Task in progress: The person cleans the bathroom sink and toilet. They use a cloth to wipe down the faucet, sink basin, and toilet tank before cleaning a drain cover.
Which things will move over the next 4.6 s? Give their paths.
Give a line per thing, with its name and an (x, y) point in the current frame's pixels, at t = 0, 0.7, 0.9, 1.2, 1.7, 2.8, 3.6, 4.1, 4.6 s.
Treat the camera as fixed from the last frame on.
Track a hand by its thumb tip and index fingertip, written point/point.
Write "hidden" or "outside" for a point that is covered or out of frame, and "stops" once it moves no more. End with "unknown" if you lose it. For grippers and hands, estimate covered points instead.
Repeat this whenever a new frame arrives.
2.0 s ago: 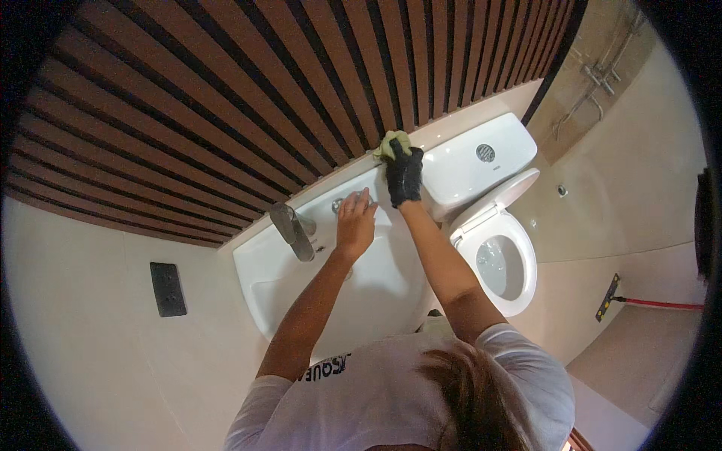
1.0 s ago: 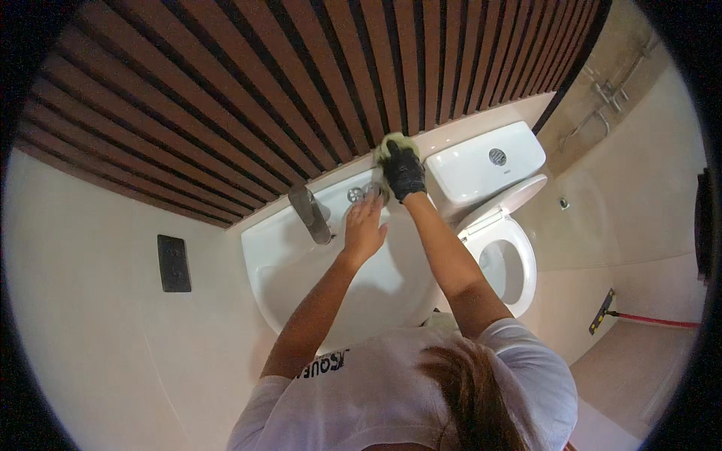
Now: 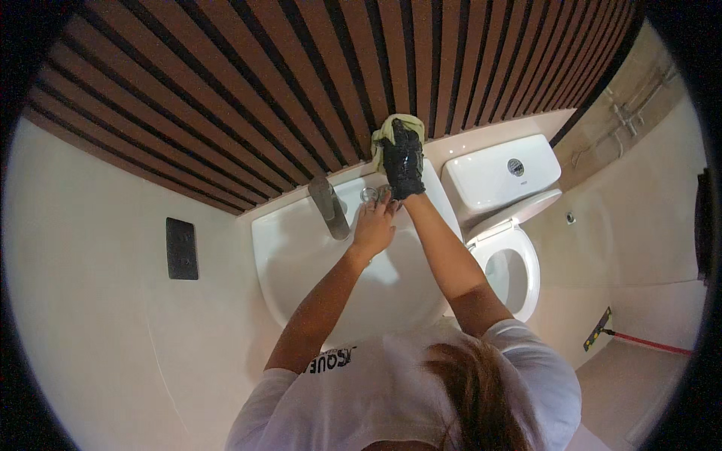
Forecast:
green cleaning cloth: (394, 135) (385, 153) (380, 156) (369, 148) (366, 167) (359, 177) (358, 176) (359, 149) (427, 116)
left hand: (393, 229)/(393, 205) (382, 233)/(381, 211) (386, 229)/(385, 209) (381, 224)/(377, 209) (384, 226)/(377, 210) (384, 233)/(380, 209) (383, 232)/(377, 208) (376, 230)/(373, 203) (374, 233)/(374, 202)
right hand: (384, 147)/(391, 129) (375, 167)/(381, 148) (375, 165)/(381, 147) (364, 152)/(371, 136) (359, 176)/(364, 159) (354, 170)/(352, 164) (350, 181)/(352, 171) (359, 154)/(367, 134) (432, 123)/(444, 106)

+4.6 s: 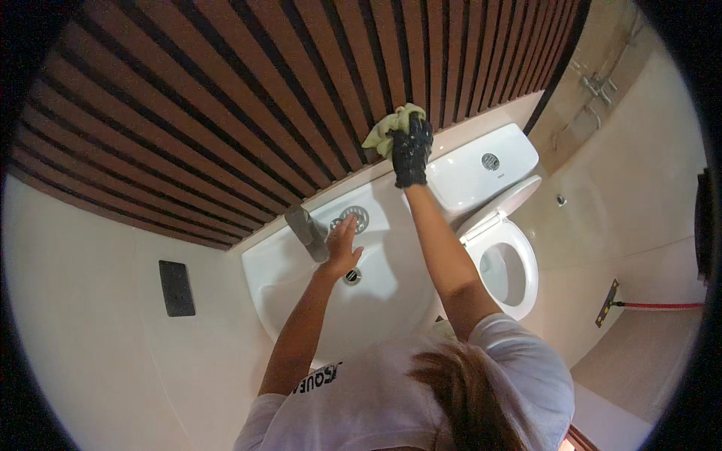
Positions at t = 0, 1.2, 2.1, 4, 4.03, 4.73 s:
green cleaning cloth: (391, 127) (438, 128) (465, 105) (423, 184) (414, 197) (288, 244)
left hand: (359, 249)/(354, 219) (355, 254)/(348, 222) (349, 255)/(343, 228) (376, 278)/(372, 262) (367, 278)/(366, 263) (259, 238)/(266, 234)
right hand: (397, 133)/(407, 114) (438, 129)/(441, 113) (469, 93)/(467, 87) (426, 180)/(433, 159) (414, 198)/(420, 175) (331, 306)/(321, 306)

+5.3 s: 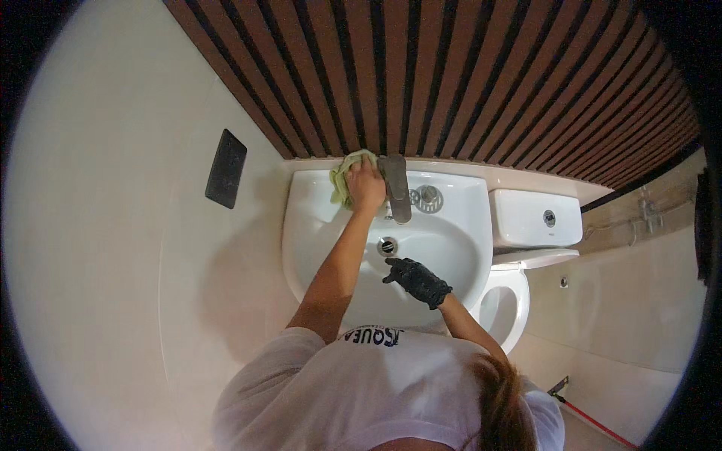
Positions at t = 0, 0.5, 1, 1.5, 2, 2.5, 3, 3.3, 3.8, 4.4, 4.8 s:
green cleaning cloth: (351, 174) (358, 167) (351, 138) (350, 164) (349, 172) (350, 175) (348, 176) (335, 161) (335, 177) (335, 180) (325, 178)
left hand: (371, 169)/(362, 153) (363, 163)/(358, 145) (355, 141)/(343, 128) (351, 161)/(340, 143) (352, 172)/(336, 153) (332, 166)/(321, 154) (327, 169)/(317, 155) (312, 145)/(294, 133) (319, 164)/(304, 146) (302, 158)/(284, 143) (303, 166)/(286, 150)
right hand: (395, 277)/(386, 271) (403, 288)/(395, 290) (408, 290)/(401, 292) (395, 289)/(389, 285) (404, 292)/(400, 292) (396, 294)/(390, 289) (401, 295)/(395, 284) (401, 294)/(396, 288) (401, 291)/(395, 284) (401, 297)/(395, 297) (396, 295)/(390, 291)

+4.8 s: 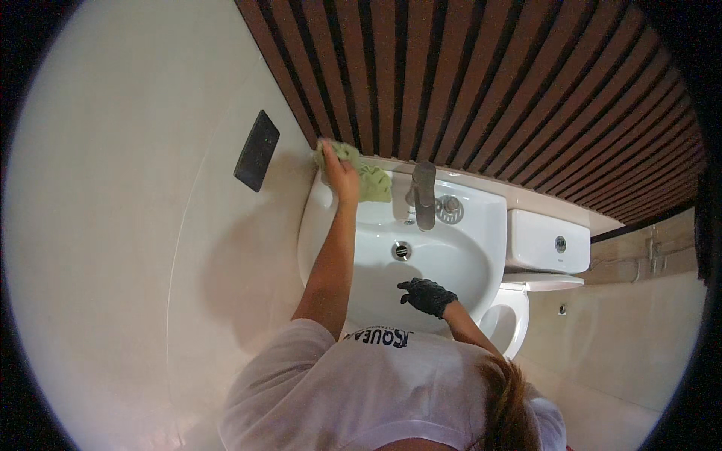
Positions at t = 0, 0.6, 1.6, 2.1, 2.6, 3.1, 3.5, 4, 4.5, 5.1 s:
green cleaning cloth: (360, 173) (373, 176) (407, 136) (420, 113) (379, 114) (380, 127) (372, 179) (378, 263) (480, 279) (470, 241)
left hand: (341, 157)/(326, 138) (391, 166)/(391, 150) (418, 123)/(422, 106) (414, 101)/(413, 75) (376, 92)/(345, 66) (378, 105)/(350, 78) (365, 177)/(359, 161) (385, 260)/(389, 260) (447, 271)/(451, 235) (440, 224)/(454, 219)
right hand: (408, 298)/(402, 294) (409, 305)/(405, 294) (414, 306)/(410, 294) (421, 306)/(414, 308) (416, 300)/(410, 293) (413, 307)/(408, 299) (411, 304)/(404, 298) (393, 261)/(380, 254) (495, 262)/(508, 248) (462, 236)/(477, 209)

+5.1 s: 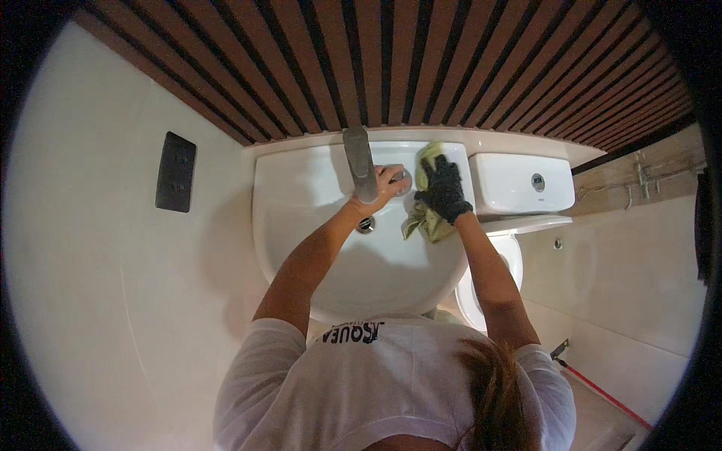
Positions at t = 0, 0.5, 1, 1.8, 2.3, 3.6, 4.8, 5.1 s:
green cleaning cloth: (430, 197) (383, 162) (327, 174) (301, 193) (347, 287) (313, 272) (291, 298) (367, 302)
round metal drain cover: (397, 180) (355, 236) (289, 264) (269, 285) (254, 248) (279, 253) (257, 263) (285, 271)
left hand: (391, 187)/(404, 179) (357, 239)/(355, 228) (296, 260)/(297, 251) (277, 277)/(281, 272) (253, 241)/(256, 239) (278, 247)/(281, 244) (256, 253)/(260, 247) (283, 258)/(285, 254)
right hand: (420, 194)/(429, 161) (382, 191)/(380, 171) (327, 191)/(323, 170) (272, 188)/(257, 178) (338, 318)/(325, 317) (313, 280)/(306, 255) (273, 290)/(265, 274) (364, 320)/(354, 302)

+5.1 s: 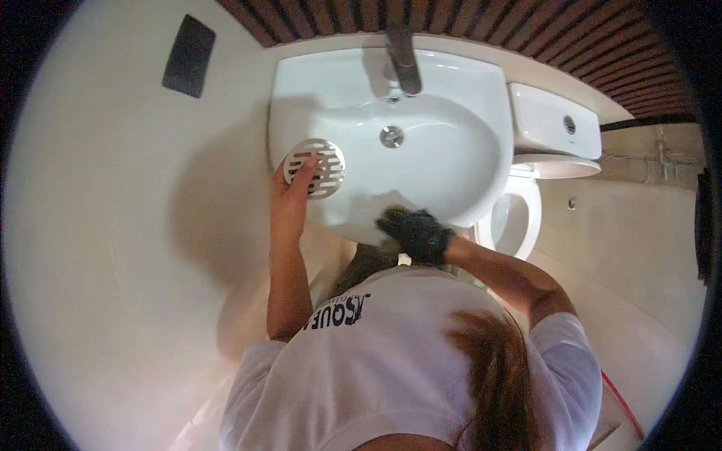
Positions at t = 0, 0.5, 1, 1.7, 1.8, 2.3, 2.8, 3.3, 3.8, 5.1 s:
green cleaning cloth: (395, 221) (489, 91) (470, 218) (420, 63) (412, 65) (474, 65) (439, 218) (435, 80) (337, 77) (383, 224)
round metal drain cover: (315, 169) (373, 223) (359, 236) (355, 251) (358, 253) (354, 273) (331, 267) (320, 287) (319, 288) (350, 269)
left hand: (311, 157)/(312, 155) (370, 213)/(368, 206) (354, 231)/(354, 225) (350, 247)/(349, 240) (359, 245)/(356, 237) (351, 270)/(349, 262) (328, 264)/(329, 258) (314, 281)/(314, 275) (312, 286)/(312, 280) (348, 267)/(344, 261)
right hand: (391, 241)/(381, 220) (500, 98)/(488, 86) (485, 203)/(478, 193) (405, 73)/(399, 57) (409, 73)/(401, 58) (470, 82)/(467, 67) (452, 222)/(443, 208) (427, 93)/(433, 80) (335, 76)/(347, 65) (376, 244)/(359, 238)

